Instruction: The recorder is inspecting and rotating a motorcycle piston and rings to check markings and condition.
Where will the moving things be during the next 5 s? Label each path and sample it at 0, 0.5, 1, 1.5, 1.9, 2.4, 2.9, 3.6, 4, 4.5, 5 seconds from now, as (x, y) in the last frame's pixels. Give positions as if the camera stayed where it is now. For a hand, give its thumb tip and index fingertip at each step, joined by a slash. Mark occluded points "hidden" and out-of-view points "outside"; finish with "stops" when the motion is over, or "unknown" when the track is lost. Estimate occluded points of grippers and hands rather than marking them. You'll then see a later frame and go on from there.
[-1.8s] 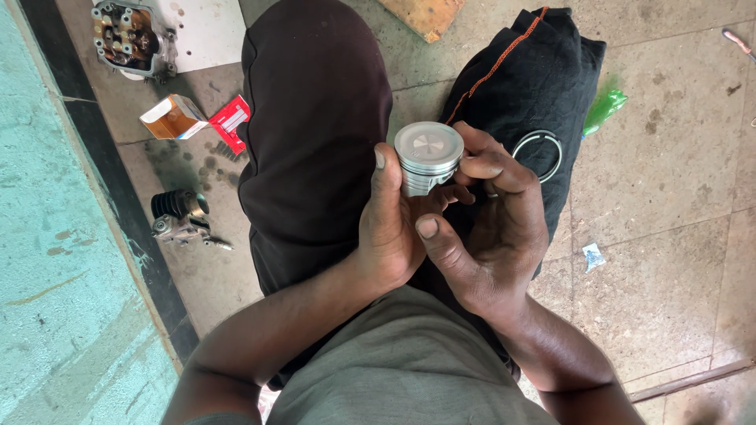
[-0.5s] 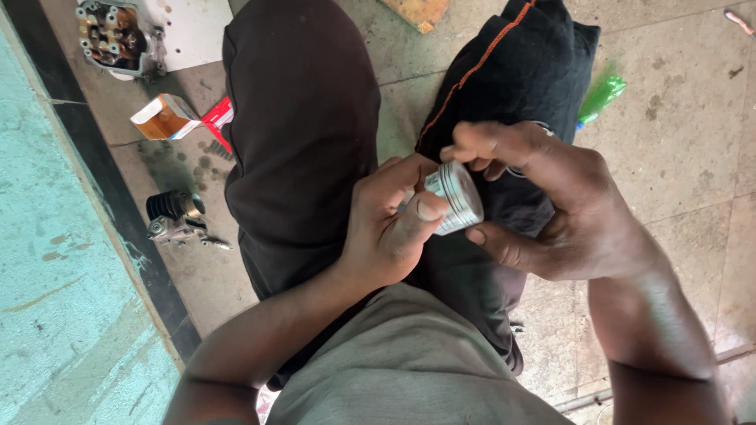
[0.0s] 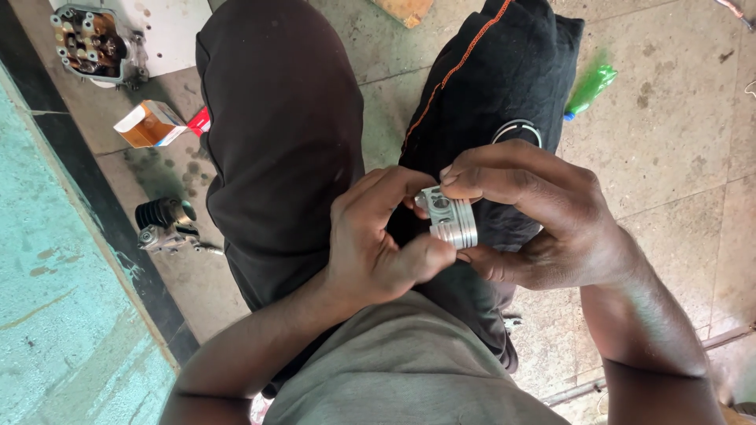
silver motorcycle piston: (449, 217) (453, 219) (453, 217) (455, 196) (465, 203) (467, 195) (467, 200) (469, 208) stops
left hand: (454, 252)/(438, 197) (459, 254)/(434, 189) (455, 250)/(431, 184) (393, 179)/(444, 193) (400, 198)/(456, 214) (478, 240)/(409, 183) (471, 228)/(444, 185) (476, 243)/(448, 193) (477, 239)/(449, 194) (476, 240)/(451, 197) (476, 241)/(457, 199)
right hand: (460, 251)/(455, 189) (459, 254)/(463, 192) (460, 257)/(462, 185) (465, 258)/(471, 144) (485, 244)/(468, 114) (480, 242)/(472, 126) (498, 220)/(500, 79) (500, 222)/(480, 94) (501, 219)/(489, 93) (506, 218)/(473, 91) (499, 229)/(473, 102)

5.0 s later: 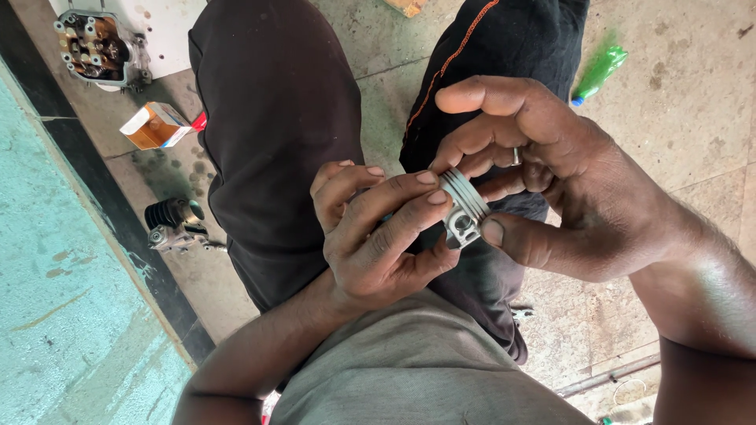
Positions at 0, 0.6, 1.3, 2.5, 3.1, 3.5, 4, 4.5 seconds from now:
silver motorcycle piston: (463, 208) (459, 208) (451, 212) (454, 217) (457, 197) (448, 185) (455, 180) (454, 181)
left hand: (467, 240)/(444, 198) (463, 244)/(435, 194) (464, 252)/(426, 193) (464, 256)/(428, 185) (468, 248)/(418, 179) (458, 249)/(403, 178) (449, 240)/(425, 182) (416, 233)/(449, 193)
right hand: (490, 227)/(453, 98) (483, 224)/(452, 100) (476, 232)/(447, 102) (471, 246)/(453, 181) (478, 241)/(463, 122) (486, 224)/(438, 164) (481, 224)/(476, 182) (460, 244)/(510, 184)

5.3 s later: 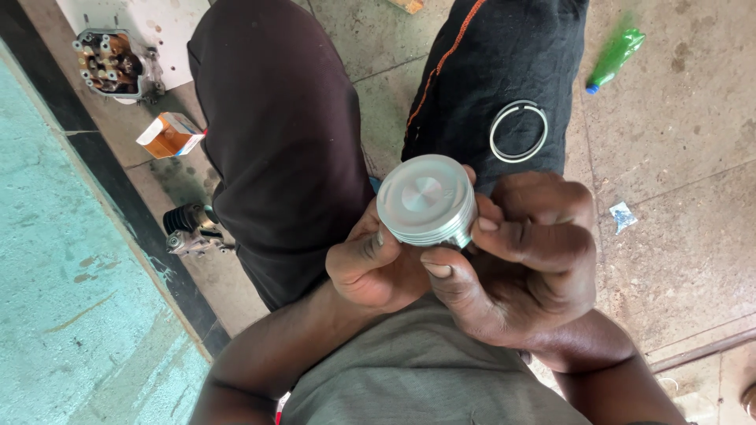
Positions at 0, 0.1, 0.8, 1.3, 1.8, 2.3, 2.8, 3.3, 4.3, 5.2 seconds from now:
silver motorcycle piston: (426, 201) (426, 205) (407, 209) (397, 214) (383, 233) (371, 274) (390, 279) (371, 291) (411, 290) (494, 250)
left hand: (382, 235)/(457, 183) (381, 237)/(462, 187) (371, 206)/(453, 201) (368, 198)/(443, 210) (359, 200)/(410, 243) (365, 216)/(453, 237) (424, 236)/(447, 253) (361, 227)/(451, 254) (354, 279)/(438, 192) (370, 243)/(368, 228)
right hand: (434, 262)/(494, 230) (437, 264)/(494, 238) (404, 277)/(440, 262) (390, 282)/(415, 277) (419, 256)/(425, 276) (367, 299)/(411, 277) (393, 279)/(406, 292) (345, 234)/(337, 229) (406, 292)/(459, 272) (457, 278)/(509, 202)

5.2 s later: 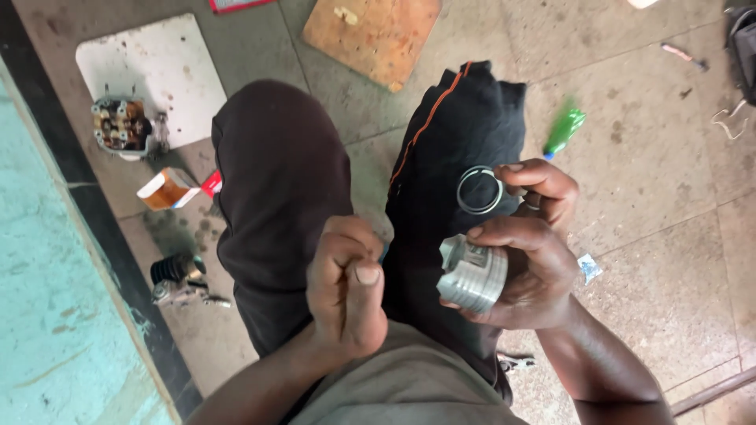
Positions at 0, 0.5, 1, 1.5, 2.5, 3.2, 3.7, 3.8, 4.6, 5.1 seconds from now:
silver motorcycle piston: (472, 274) (455, 256) (468, 234) (434, 258) (467, 268) (454, 251) (456, 247) stops
left hand: (367, 272)/(365, 261) (448, 271)/(425, 263) (265, 159)/(239, 101) (396, 248)/(424, 203) (463, 311)/(422, 234) (452, 292)/(403, 220) (458, 284)/(412, 226) (457, 285)/(414, 226) (457, 282)/(417, 223) (458, 282)/(425, 225)
right hand: (443, 300)/(481, 233) (445, 280)/(461, 223) (458, 270)/(484, 209) (437, 291)/(439, 222) (463, 304)/(453, 240) (468, 286)/(462, 233) (479, 264)/(461, 211) stops

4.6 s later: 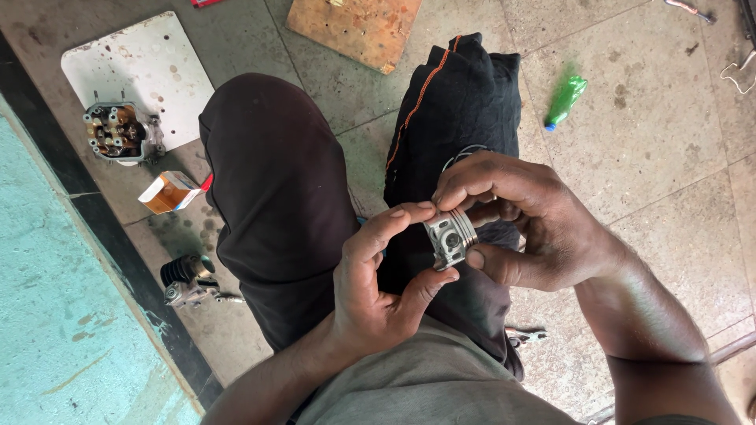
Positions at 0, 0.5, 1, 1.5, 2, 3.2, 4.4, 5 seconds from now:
silver motorcycle piston: (450, 237) (451, 238) (433, 223) (423, 218) (386, 207) (409, 222) (429, 266) (435, 275)
shiny silver piston ring: (467, 164) (467, 164) (467, 164) (467, 164) (467, 164) (512, 269) (534, 274) (614, 247)
left hand: (452, 274)/(404, 219) (452, 274)/(411, 221) (428, 264)/(391, 189) (419, 256)/(391, 203) (357, 232)/(356, 193) (354, 247)/(389, 204) (366, 290)/(392, 215) (393, 300)/(406, 221)
right hand: (468, 253)/(444, 201) (470, 252)/(445, 203) (466, 264)/(453, 175) (449, 249)/(450, 175) (510, 184)/(514, 179) (492, 293)/(514, 293) (502, 297)/(520, 297) (581, 239)/(559, 235)

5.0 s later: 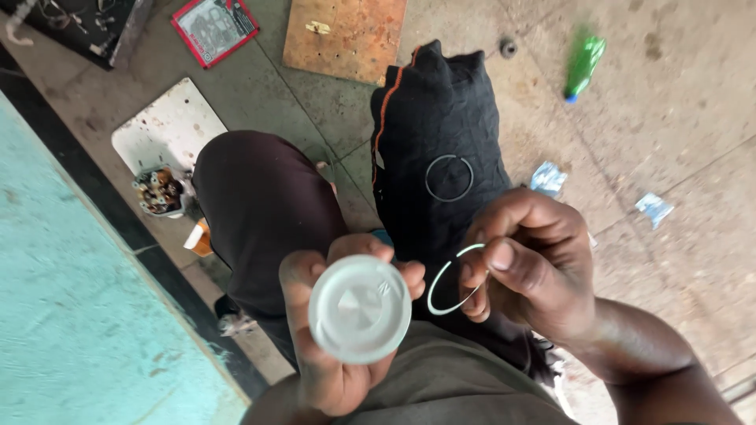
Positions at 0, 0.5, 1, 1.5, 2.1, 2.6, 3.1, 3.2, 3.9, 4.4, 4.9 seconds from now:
silver motorcycle piston: (360, 309) (356, 330) (286, 236) (359, 267) (393, 280) (377, 257) (398, 230) (372, 229) (480, 368) (478, 365) (473, 367)
shiny silver piston ring: (458, 280) (472, 266) (419, 328) (422, 322) (431, 316) (438, 311) (445, 286) (504, 258) (676, 273) (660, 279) (657, 283)
left hand: (315, 341)/(328, 262) (302, 349)/(318, 280) (240, 314)/(284, 209) (286, 328)/(300, 222) (338, 260)/(419, 204) (331, 331)/(311, 213) (359, 298)/(314, 188) (342, 307)/(303, 185) (415, 316)/(448, 308) (410, 292)/(443, 310) (413, 296)/(505, 291)
right hand: (509, 249)/(496, 245) (503, 247)/(489, 233) (449, 346)/(458, 334) (450, 312)/(462, 306) (447, 327)/(465, 309) (472, 331)/(485, 287) (483, 269)/(457, 262) (524, 267)/(499, 268) (662, 285)/(632, 280) (650, 293)/(622, 283) (644, 292)/(618, 285)

